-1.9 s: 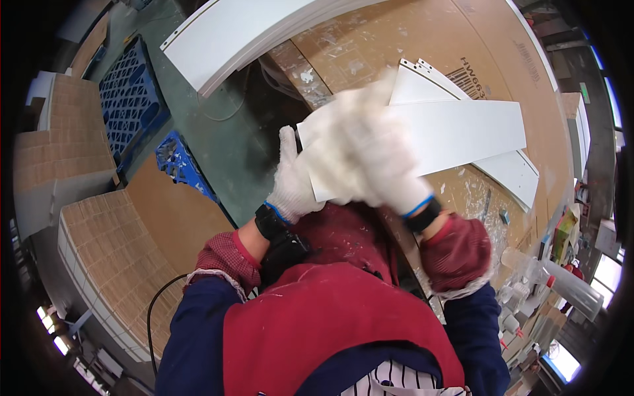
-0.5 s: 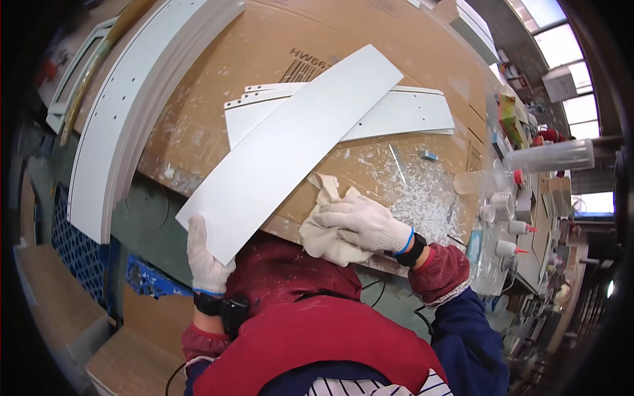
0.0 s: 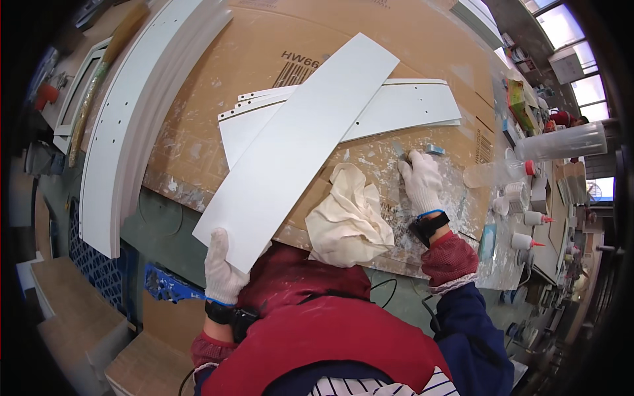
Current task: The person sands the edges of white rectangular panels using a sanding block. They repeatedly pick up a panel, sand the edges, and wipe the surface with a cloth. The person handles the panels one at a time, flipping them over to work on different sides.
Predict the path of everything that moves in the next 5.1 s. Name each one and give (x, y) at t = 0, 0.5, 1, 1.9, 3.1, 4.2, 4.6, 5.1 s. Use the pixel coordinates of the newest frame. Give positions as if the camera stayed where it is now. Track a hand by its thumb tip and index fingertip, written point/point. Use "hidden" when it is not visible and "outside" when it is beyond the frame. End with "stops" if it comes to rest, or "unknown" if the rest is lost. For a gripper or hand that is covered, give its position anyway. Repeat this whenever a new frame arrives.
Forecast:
white rectangular panel: (297, 145) (296, 148) (298, 147) (293, 152) (300, 154) (304, 159) (298, 155) (277, 142)
thin metal scraper blade: (400, 153) (389, 129) (371, 77) (358, 85) hidden (372, 61) (408, 70) (413, 171)
left hand: (215, 231)/(230, 217) (216, 232)/(233, 219) (209, 237)/(219, 229) (206, 236)/(220, 225) (270, 264)/(257, 239) (215, 276)/(214, 264) (198, 267)/(202, 252) (197, 260)/(199, 253)
right hand: (401, 163)/(411, 162) (396, 145)/(397, 141) (383, 84)/(381, 83) (372, 94)/(370, 95) (215, 268)/(209, 261) (385, 69)/(382, 66) (418, 82)/(416, 82) (444, 162)/(453, 147)

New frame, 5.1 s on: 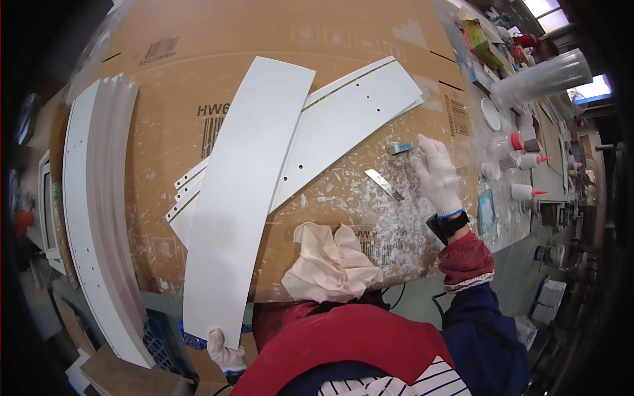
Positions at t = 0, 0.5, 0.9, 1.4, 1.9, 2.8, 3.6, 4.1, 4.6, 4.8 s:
white rectangular panel: (238, 192) (241, 195) (250, 195) (255, 196) (259, 195) (258, 194) (255, 195) (247, 193) (242, 194) (241, 195)
small blue sanding block: (399, 148) (379, 105) (326, 62) (322, 65) (322, 59) (319, 59) (319, 59) (323, 56) (319, 61) (315, 65)
left hand: (214, 331)/(212, 323) (218, 336)/(215, 325) (220, 340)/(218, 328) (222, 344)/(217, 330) (221, 344)/(216, 329) (221, 347)/(214, 329) (217, 344)/(213, 325) (213, 330)/(210, 315) stops
right hand: (416, 159)/(422, 139) (388, 114)/(382, 99) (331, 61)/(331, 52) (325, 63)/(324, 54) (326, 58)/(319, 56) (317, 58)/(315, 47) (314, 59)/(314, 53) (319, 57)/(320, 49) (316, 63)/(316, 57) (315, 64)/(315, 59)

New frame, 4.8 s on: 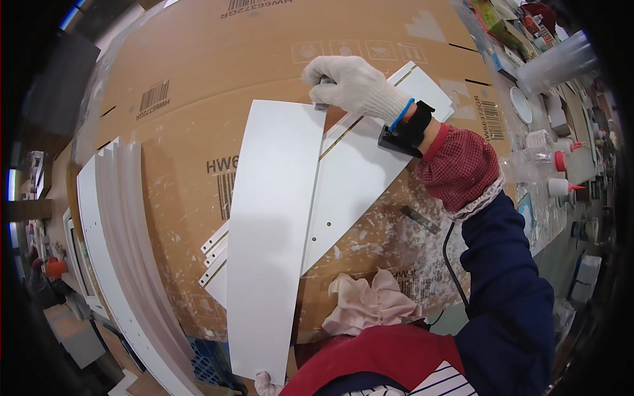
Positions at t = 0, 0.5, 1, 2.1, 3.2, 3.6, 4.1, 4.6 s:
white rectangular panel: (272, 230) (275, 228) (274, 229) (263, 307) (258, 264) (252, 269) (256, 300) (262, 267)
cream wiping cloth: (371, 305) (371, 305) (371, 305) (368, 296) (410, 257) stops
small blue sanding block: (323, 95) (333, 90) (326, 76) (355, 325) (389, 245) (397, 227) (373, 246) (321, 115)
left hand: (259, 364)/(254, 349) (260, 365)/(256, 350) (264, 368)/(259, 352) (280, 352)/(268, 350) (245, 361)/(249, 346) (265, 378)/(268, 356) (254, 378)/(259, 346) (268, 369)/(271, 351)
right hand: (322, 93)/(321, 86) (330, 87)/(329, 80) (321, 72)/(321, 68) (356, 318)/(346, 310) (402, 246)/(391, 235) (414, 228)/(405, 210) (383, 249)/(374, 231) (323, 112)/(321, 99)

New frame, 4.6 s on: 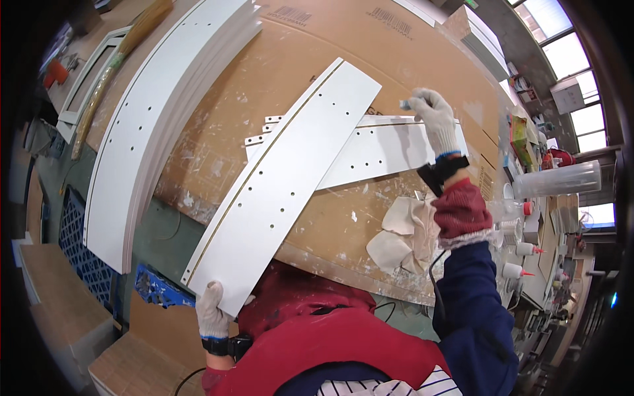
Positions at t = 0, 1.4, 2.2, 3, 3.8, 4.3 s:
white rectangular panel: (283, 178) (286, 179) (293, 180) (278, 148) (270, 139) (267, 137)
small blue sanding block: (407, 104) (359, 57) (392, 77) (501, 239) (500, 240) (489, 209)
left hand: (215, 284)/(223, 270) (205, 296)/(207, 283) (198, 292)/(203, 283) (203, 253)/(207, 244) (201, 254)/(201, 242) (198, 247)/(194, 237)
right hand: (412, 102)/(411, 97) (361, 56)/(361, 51) (389, 71)/(388, 67) (500, 240)/(511, 234) (501, 241)/(506, 238) (497, 264)/(501, 261)

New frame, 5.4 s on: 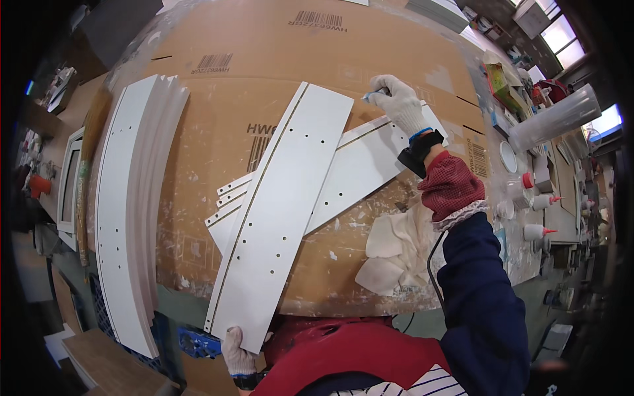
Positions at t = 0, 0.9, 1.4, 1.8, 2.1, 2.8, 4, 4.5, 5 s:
white rectangular panel: (277, 210) (288, 215) (297, 216) (284, 228) (258, 246) (242, 278) (272, 220) (263, 213) (269, 213)
small blue sanding block: (371, 96) (313, 70) (314, 63) (327, 63) (282, 104) (188, 313) (445, 181) (433, 170) (436, 183)
left hand: (233, 328)/(238, 318) (233, 336)/(238, 325) (243, 339)/(240, 324) (243, 326)/(240, 310) (235, 319)/(236, 305) (231, 323)/(234, 305) (228, 313)/(234, 298) (237, 319)/(239, 305) (235, 314)/(245, 299)
right hand: (372, 98)/(377, 88) (312, 75)/(312, 62) (314, 67)/(310, 56) (322, 66)/(317, 57) (285, 102)/(273, 91) (188, 311)/(175, 317) (448, 186)/(449, 176) (435, 177)/(441, 173) (432, 219)/(443, 196)

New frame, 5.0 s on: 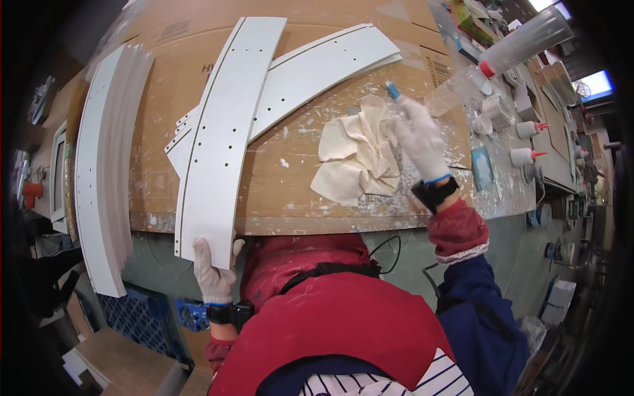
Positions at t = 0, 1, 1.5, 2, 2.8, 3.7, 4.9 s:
white rectangular panel: (223, 134) (221, 138) (220, 147) (225, 155) (211, 161) (217, 151) (244, 157)
thin metal scraper blade: hidden hidden hidden (226, 90) hidden hidden (224, 69)
left hand: (196, 240)/(208, 227) (202, 237)/(216, 222) (213, 241)/(223, 224) (230, 239)/(235, 228) (171, 267)/(205, 223) (185, 247)/(209, 218) (215, 289)/(226, 275)
right hand: (392, 122)/(401, 100) (374, 128)/(380, 124) (361, 109)/(369, 107) (242, 96)/(239, 90) (213, 205)/(196, 200) (247, 251)/(231, 249) (249, 76)/(241, 70)

